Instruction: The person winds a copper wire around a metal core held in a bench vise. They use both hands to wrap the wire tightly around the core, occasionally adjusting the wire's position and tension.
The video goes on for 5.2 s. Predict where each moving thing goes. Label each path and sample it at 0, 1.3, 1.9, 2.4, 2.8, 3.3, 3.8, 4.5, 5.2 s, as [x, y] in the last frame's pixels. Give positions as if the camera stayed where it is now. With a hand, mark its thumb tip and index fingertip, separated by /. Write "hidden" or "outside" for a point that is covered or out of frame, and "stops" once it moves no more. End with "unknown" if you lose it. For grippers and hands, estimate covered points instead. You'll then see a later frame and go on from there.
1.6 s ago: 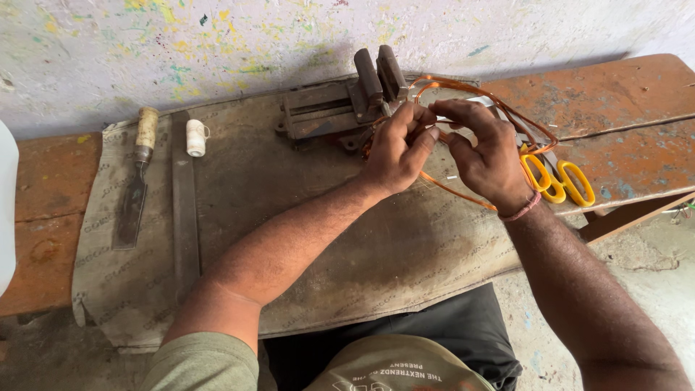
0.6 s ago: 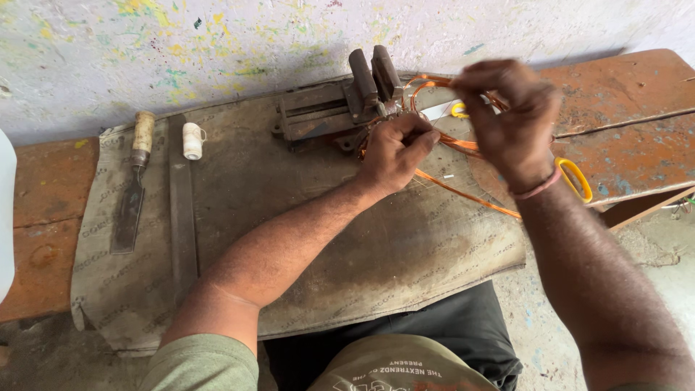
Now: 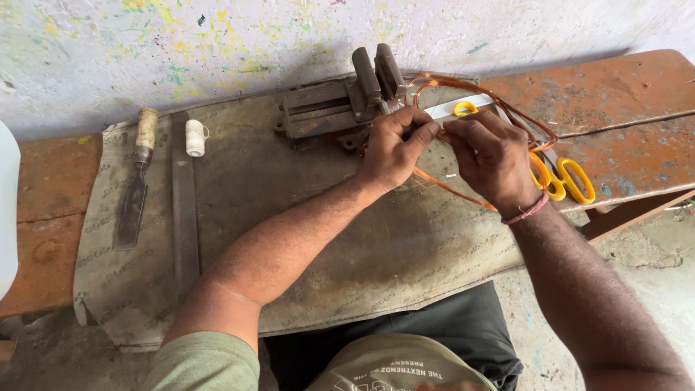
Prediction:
copper wire loop: [462, 195] [469, 118] [467, 91] [470, 102] [481, 105] [478, 97] [480, 98] [479, 108] [454, 182]
left hand: [435, 127]/[435, 133] [360, 56]/[370, 82] [386, 76]/[394, 105] [378, 70]/[387, 99] [388, 64]/[395, 89] [398, 53]/[399, 78] [400, 65]/[402, 88] [399, 70]/[400, 89] [400, 76]/[402, 90]
right hand: [447, 132]/[449, 124] [541, 142]/[543, 150] [405, 169]/[427, 137] [415, 140]/[419, 138] [410, 139]/[411, 130] [406, 146]/[402, 129] [412, 150]/[406, 135] [415, 153]/[406, 136] [440, 229]/[448, 214]

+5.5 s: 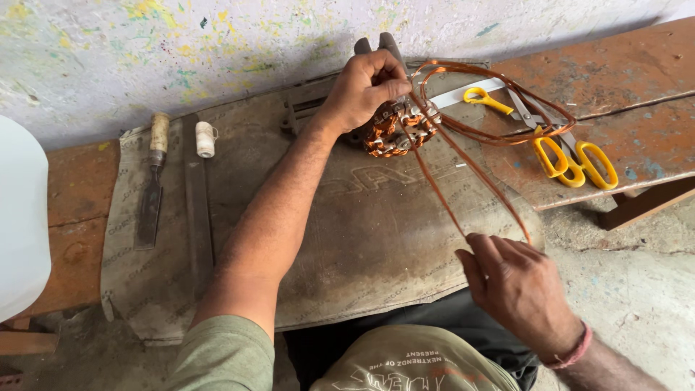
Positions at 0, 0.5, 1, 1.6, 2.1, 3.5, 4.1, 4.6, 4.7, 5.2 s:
copper wire loop: [462, 182] [436, 195] [431, 195] [424, 196] [425, 197] [432, 207] [418, 210] stops
left hand: [408, 86]/[401, 86] [411, 92]/[403, 90] [404, 94]/[400, 90] [409, 92]/[404, 87] [405, 93]/[400, 90] [390, 80]/[388, 71] [378, 108]/[393, 67] [384, 111]/[396, 80] [382, 105]/[392, 72] [412, 158]/[431, 128]
right hand: [460, 255]/[472, 249] [420, 283]/[435, 247] [409, 292]/[424, 243] [407, 290]/[414, 244] [407, 290]/[415, 243] [434, 300]/[429, 281] [414, 308]/[405, 279] [410, 309]/[401, 277] [411, 308]/[402, 279] [410, 313]/[403, 273]

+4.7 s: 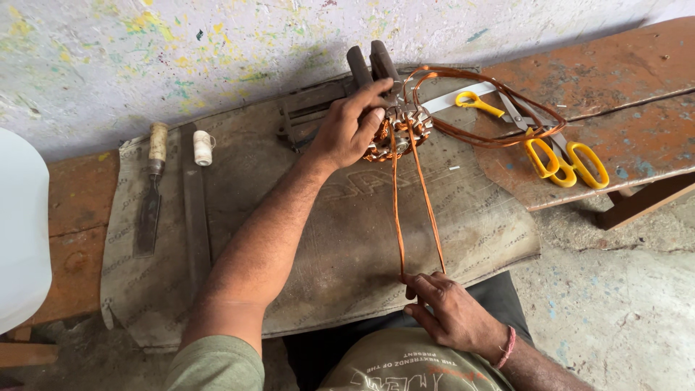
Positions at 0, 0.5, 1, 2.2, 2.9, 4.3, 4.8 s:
copper wire loop: [415, 211] [415, 215] [414, 218] [416, 223] [354, 197] [338, 182] [345, 177]
left hand: [379, 110]/[388, 77] [409, 161]/[427, 131] [407, 146]/[407, 144] [394, 141]/[397, 138] [387, 123]/[385, 114] [381, 101]/[376, 100] [384, 101]/[378, 99]
right hand: [410, 311]/[402, 282] [410, 315]/[403, 276] [407, 317]/[410, 261] [396, 139]/[405, 110] [396, 132]/[393, 126] [397, 136]/[392, 127] [397, 136]/[397, 132]

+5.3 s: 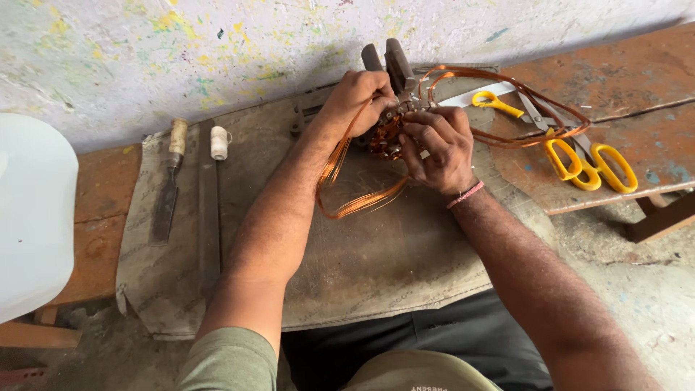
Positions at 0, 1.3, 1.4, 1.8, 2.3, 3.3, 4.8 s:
copper wire loop: [350, 174] [443, 183] [439, 183] [429, 181] [432, 194] [443, 200] [391, 218]
left hand: [394, 102]/[389, 99] [407, 94]/[415, 94] [407, 94]/[414, 95] [407, 93]/[413, 94] [413, 111]/[399, 100] [426, 150]/[425, 106] [411, 149]/[412, 147]
right hand: [404, 133]/[406, 124] [478, 246]/[461, 228] [471, 241]/[456, 221] [430, 261]/[438, 227] [455, 264]/[446, 242] [482, 270]/[464, 239] [419, 120]/[412, 103]

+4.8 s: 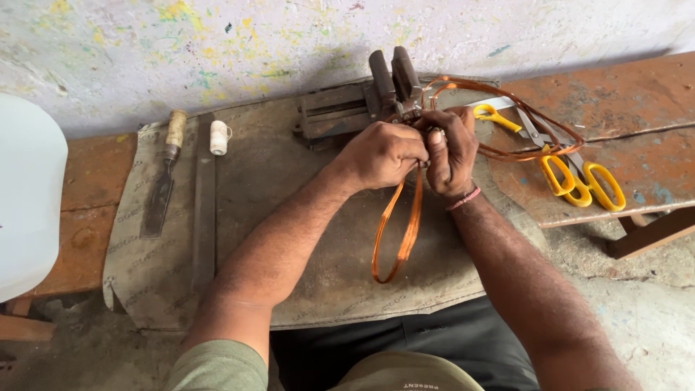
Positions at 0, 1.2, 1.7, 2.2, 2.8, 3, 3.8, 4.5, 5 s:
copper wire loop: [399, 226] [332, 146] [339, 152] [343, 153] [347, 154] [348, 156] [339, 151] [339, 152] [387, 185]
left hand: [421, 159]/[423, 157] [402, 119]/[403, 112] [403, 117]/[404, 112] [402, 106]/[394, 104] [400, 106]/[397, 103] [401, 105]/[398, 102] [399, 105]/[397, 100] [398, 104]/[397, 100] [406, 103]/[397, 100]
right hand: [434, 130]/[426, 113] [409, 138]/[413, 127] [410, 137]/[409, 126] [410, 136]/[412, 125] [409, 144]/[419, 123] [409, 143]/[421, 124] [407, 143]/[421, 123] [408, 143]/[419, 119] [357, 252]/[363, 235]

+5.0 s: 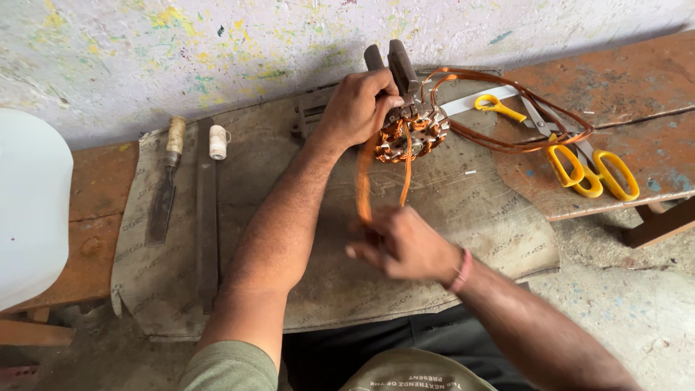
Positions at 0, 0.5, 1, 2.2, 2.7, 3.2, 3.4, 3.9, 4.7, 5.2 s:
copper wire loop: [384, 182] [458, 177] [437, 185] [441, 193] [443, 196] [444, 197] [445, 203] [412, 212] [400, 207] [343, 152]
left hand: [401, 97]/[392, 94] [408, 99]/[412, 96] [412, 101]/[417, 103] [426, 119]/[402, 110] [421, 118]/[411, 105] [435, 151]/[436, 116] [438, 164]/[443, 152] [418, 151]/[426, 150] [418, 152]/[423, 148] [397, 129]/[395, 121]
right hand: [355, 252]/[361, 234] [521, 234]/[495, 223] [451, 233]/[450, 204] [477, 229]/[466, 223] [481, 228]/[463, 221] [481, 238]/[466, 222] [478, 252]/[467, 224] [478, 170]/[468, 146] [428, 119]/[420, 112] [412, 138]/[414, 119]

